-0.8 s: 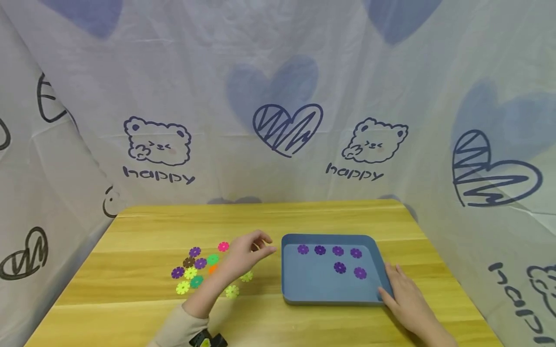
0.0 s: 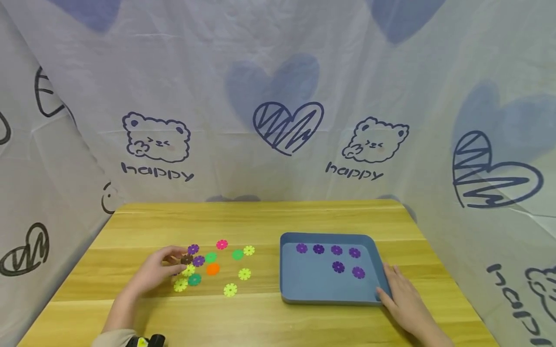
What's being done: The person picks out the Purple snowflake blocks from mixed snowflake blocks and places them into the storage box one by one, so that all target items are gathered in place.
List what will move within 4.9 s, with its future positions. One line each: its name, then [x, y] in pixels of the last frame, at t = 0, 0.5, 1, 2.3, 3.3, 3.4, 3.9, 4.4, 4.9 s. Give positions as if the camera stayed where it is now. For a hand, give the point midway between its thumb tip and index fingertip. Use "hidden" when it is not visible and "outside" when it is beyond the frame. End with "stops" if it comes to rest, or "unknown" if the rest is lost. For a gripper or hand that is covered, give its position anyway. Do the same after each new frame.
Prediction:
dark purple snowflake block: [175, 270] [176, 270] [191, 264] [314, 264] [321, 266] stops
left hand: [191, 254] [184, 265] [193, 260] [307, 257] [313, 258] [311, 256] [287, 254] [242, 247] [210, 249]

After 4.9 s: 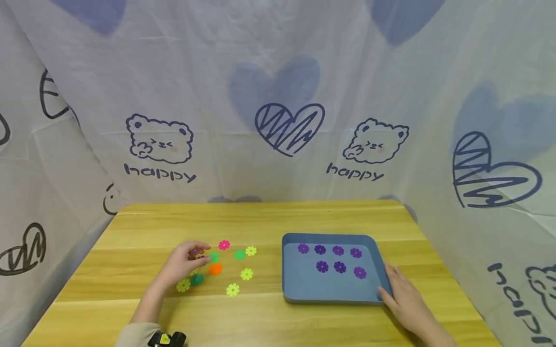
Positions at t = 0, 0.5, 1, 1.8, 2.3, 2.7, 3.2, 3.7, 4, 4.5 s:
purple snowflake block: [202, 261] [202, 261] [209, 257] [275, 252] [299, 262] [304, 267] stops
left hand: [212, 250] [204, 256] [211, 252] [272, 247] [296, 256] [301, 261] [298, 256] [270, 246] [240, 239] [206, 237]

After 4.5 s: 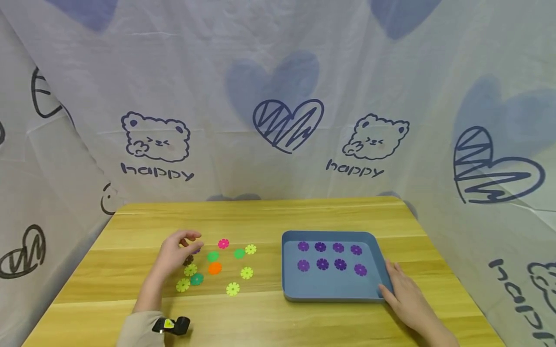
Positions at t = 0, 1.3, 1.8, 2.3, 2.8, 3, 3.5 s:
purple snowflake block: hidden [194, 246] [212, 235] [266, 249] [311, 274] [317, 277] [316, 281]
left hand: [205, 236] [197, 241] [213, 231] [262, 245] [308, 267] [313, 271] [312, 270]

